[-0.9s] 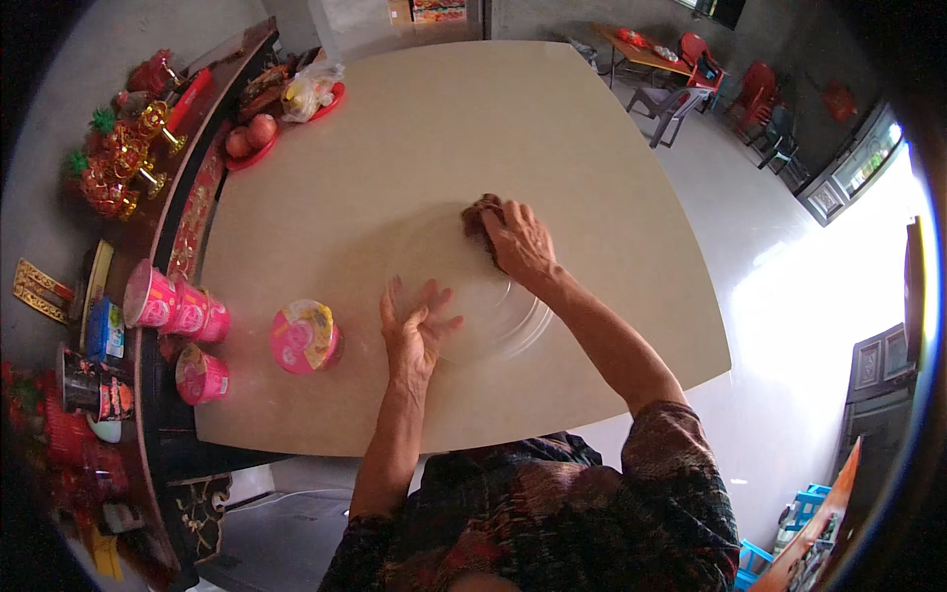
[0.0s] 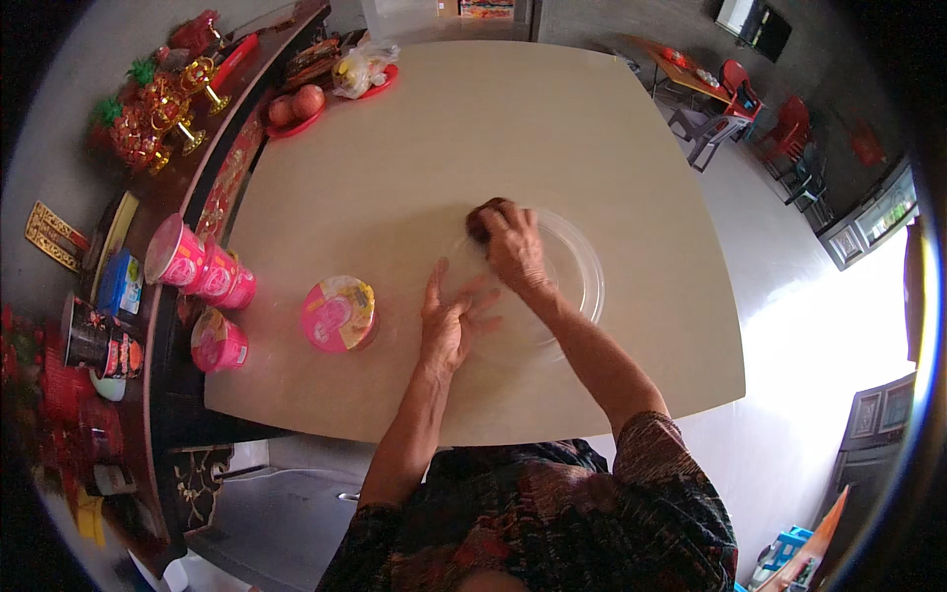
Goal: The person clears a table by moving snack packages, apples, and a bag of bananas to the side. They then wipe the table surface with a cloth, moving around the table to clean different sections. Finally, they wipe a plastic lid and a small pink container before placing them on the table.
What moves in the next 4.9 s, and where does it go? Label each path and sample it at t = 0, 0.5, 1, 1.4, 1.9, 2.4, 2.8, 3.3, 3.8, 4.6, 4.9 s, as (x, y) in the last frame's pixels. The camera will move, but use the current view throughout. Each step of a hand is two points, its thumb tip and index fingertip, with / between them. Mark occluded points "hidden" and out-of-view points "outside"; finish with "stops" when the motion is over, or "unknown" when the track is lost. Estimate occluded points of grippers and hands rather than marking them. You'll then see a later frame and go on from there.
clear round plastic lid: (524, 286) (525, 291) (517, 281) (524, 285) (532, 289) (508, 270) (506, 256) (553, 247) (555, 299) stops
brown wiping cloth: (488, 222) (476, 308) (540, 216) (569, 313) (495, 226) (494, 309) (641, 280) (641, 256) (528, 291) (535, 228) (548, 235)
left hand: (467, 289)/(447, 262) (443, 276)/(465, 267) (457, 284)/(444, 265) (462, 285)/(449, 265) (458, 280)/(454, 264) (433, 283)/(432, 268) (438, 286)/(429, 271) (487, 263)/(486, 232) (508, 308)/(493, 278) (518, 318)/(486, 278) (523, 316)/(495, 275)
right hand: (496, 235)/(486, 214) (489, 334)/(475, 325) (552, 230)/(538, 208) (568, 331)/(562, 315) (503, 239)/(493, 218) (513, 338)/(497, 330) (645, 267)/(636, 255) (643, 292)/(644, 276) (537, 313)/(529, 293) (549, 244)/(536, 227) (549, 255)/(543, 242)

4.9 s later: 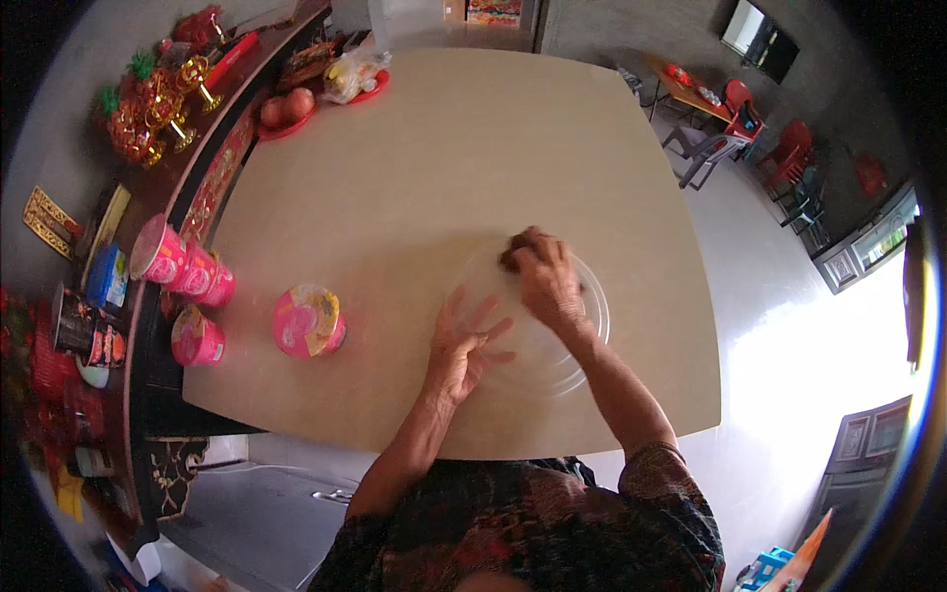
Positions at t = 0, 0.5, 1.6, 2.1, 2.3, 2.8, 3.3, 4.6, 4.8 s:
brown wiping cloth: (519, 252) (524, 258) (582, 305) (531, 249) (484, 252) (487, 370) (558, 279) (527, 317) (508, 254)
left hand: (486, 333)/(463, 290) (481, 334)/(453, 293) (478, 339)/(457, 289) (482, 336)/(457, 292) (478, 320)/(465, 288) (453, 314)/(462, 289) stops
right hand: (519, 272)/(513, 259) (529, 272)/(524, 254) (575, 325)/(580, 297) (532, 261)/(530, 240) (478, 256)/(474, 241) (498, 400)/(478, 386) (568, 295)/(563, 266) (532, 341)/(520, 312) (507, 269)/(504, 241)

